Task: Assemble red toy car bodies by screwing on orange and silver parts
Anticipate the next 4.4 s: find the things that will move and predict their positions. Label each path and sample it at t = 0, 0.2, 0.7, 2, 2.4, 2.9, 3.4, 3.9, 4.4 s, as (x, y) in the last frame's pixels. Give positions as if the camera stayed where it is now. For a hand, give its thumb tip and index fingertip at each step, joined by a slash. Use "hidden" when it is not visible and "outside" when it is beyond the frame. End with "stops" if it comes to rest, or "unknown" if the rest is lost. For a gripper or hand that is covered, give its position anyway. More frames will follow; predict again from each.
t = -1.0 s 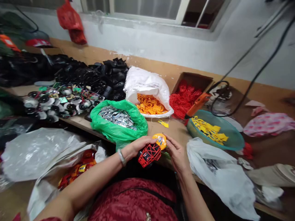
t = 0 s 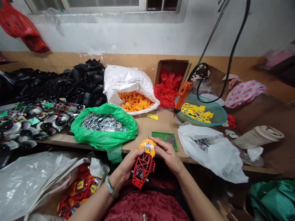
red toy car body with orange hood: (144, 164) (145, 164) (147, 167) (155, 144) (152, 140) (149, 139) (151, 141) stops
left hand: (146, 149)/(149, 152) (148, 151)/(148, 153) (151, 153)/(153, 155) (159, 132)/(160, 137) (156, 133)/(156, 135) (150, 145)/(145, 145) (149, 146)/(146, 146) (152, 150)/(149, 147) (148, 151)/(146, 147)
right hand: (154, 146)/(148, 138) (153, 147)/(149, 140) (154, 150)/(150, 143) (160, 129)/(157, 127) (157, 130)/(154, 126) (150, 140)/(147, 129) (155, 143)/(151, 136) (153, 144)/(153, 142) (153, 147)/(151, 140)

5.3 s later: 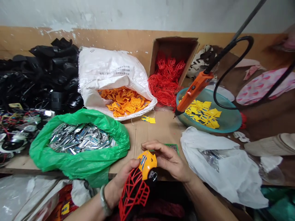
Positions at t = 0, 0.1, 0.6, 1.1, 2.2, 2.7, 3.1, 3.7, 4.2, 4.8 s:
red toy car body with orange hood: (138, 182) (138, 184) (147, 165) (146, 170) (143, 177) (138, 175) (139, 171) (140, 166) stops
orange electric screwdriver: (193, 93) (193, 93) (193, 93) (193, 93) (193, 93) (193, 93) (189, 109) (180, 133) stops
left hand: (141, 161)/(147, 168) (141, 160)/(145, 174) (144, 169)/(150, 153) (147, 179)/(151, 154) (145, 160)/(148, 155) (139, 157)/(139, 153) (140, 156)/(139, 154) (139, 152)/(139, 150) stops
right hand: (157, 159)/(146, 150) (151, 164)/(142, 155) (147, 159)/(147, 157) (149, 159)/(147, 157) (155, 147)/(148, 142) (178, 123)/(188, 114) (173, 122)/(178, 112) (162, 134)/(166, 130) stops

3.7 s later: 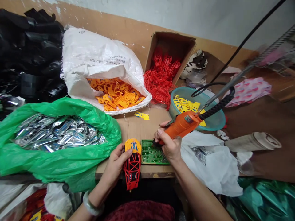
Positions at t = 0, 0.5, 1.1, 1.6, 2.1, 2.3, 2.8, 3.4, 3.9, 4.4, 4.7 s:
orange electric screwdriver: (180, 127) (177, 128) (182, 125) (171, 128) (169, 133) (170, 135) (183, 130) (180, 132) (179, 131) (195, 128) (199, 130)
right hand: (159, 129)/(162, 125) (158, 130)/(161, 127) (162, 130)/(165, 124) (153, 133)/(155, 127) (146, 138)/(151, 135) (147, 138)/(151, 133) (161, 132)/(164, 127) (158, 133)/(161, 129) (157, 133)/(161, 129) (165, 128)/(168, 123) (164, 128)/(167, 122)

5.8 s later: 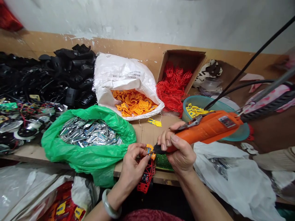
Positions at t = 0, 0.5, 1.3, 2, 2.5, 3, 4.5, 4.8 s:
red toy car body with orange hood: (147, 169) (148, 169) (147, 170) (147, 174) (149, 177) (148, 186) (145, 186) (147, 182)
orange electric screwdriver: (203, 131) (196, 132) (207, 131) (195, 128) (192, 132) (193, 133) (184, 137) (190, 135)
left hand: (148, 154)/(148, 158) (147, 155)/(150, 159) (151, 153)/(146, 152) (153, 157)/(148, 154) (155, 159)/(149, 157) (156, 166)/(150, 164) (144, 167)/(143, 162) (147, 166)/(146, 161)
right hand: (171, 135)/(172, 128) (167, 139)/(168, 133) (181, 134)/(183, 128) (168, 132)/(170, 126) (165, 136)/(166, 131) (171, 141)/(171, 136) (166, 141)/(168, 137) (171, 138)/(173, 133)

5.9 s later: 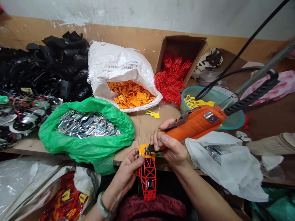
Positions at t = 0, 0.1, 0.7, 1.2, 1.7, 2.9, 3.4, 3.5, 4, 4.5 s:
red toy car body with orange hood: (147, 172) (147, 172) (146, 172) (147, 174) (144, 168) hidden hidden hidden (180, 158) (156, 153)
orange electric screwdriver: (191, 126) (191, 126) (191, 127) (190, 131) (187, 116) (200, 85) stops
small silver trim part: hidden hidden hidden hidden hidden hidden hidden hidden (217, 149) (172, 148)
right hand: (163, 134)/(163, 128) (162, 135)/(163, 128) (161, 137)/(163, 131) (157, 142)/(160, 138) (162, 123)/(162, 118) (222, 154)/(213, 149) (217, 152)/(213, 150) (219, 153)/(214, 152) (220, 143)/(215, 146) (178, 149)/(172, 148)

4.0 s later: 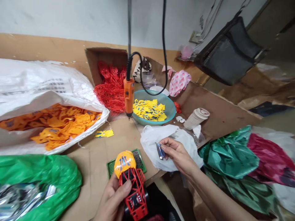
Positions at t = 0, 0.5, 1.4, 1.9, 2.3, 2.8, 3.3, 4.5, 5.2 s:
red toy car body with orange hood: (131, 184) (102, 199) (97, 204) (85, 201) (79, 205) (77, 205) (79, 205) (77, 202) (84, 218)
orange electric screwdriver: (129, 97) (129, 97) (129, 97) (129, 97) (129, 97) (129, 97) (129, 97) (129, 97) (121, 100)
small silver trim part: (160, 150) (115, 182) (110, 183) (99, 179) (86, 197) (87, 200) (86, 199) (85, 202) (82, 217)
left hand: (131, 178)/(130, 165) (101, 193)/(105, 178) (95, 203)/(95, 180) (81, 198)/(82, 189) (81, 199)/(79, 195) (84, 201)/(81, 197) (85, 203)/(83, 200) (85, 197)/(83, 191) (79, 214)/(80, 203)
right hand: (160, 144)/(159, 146) (121, 181)/(117, 182) (112, 184)/(110, 179) (105, 180)/(101, 185) (95, 198)/(82, 202) (90, 203)/(74, 207) (90, 203)/(75, 207) (92, 204)/(77, 202) (113, 110)/(117, 103)

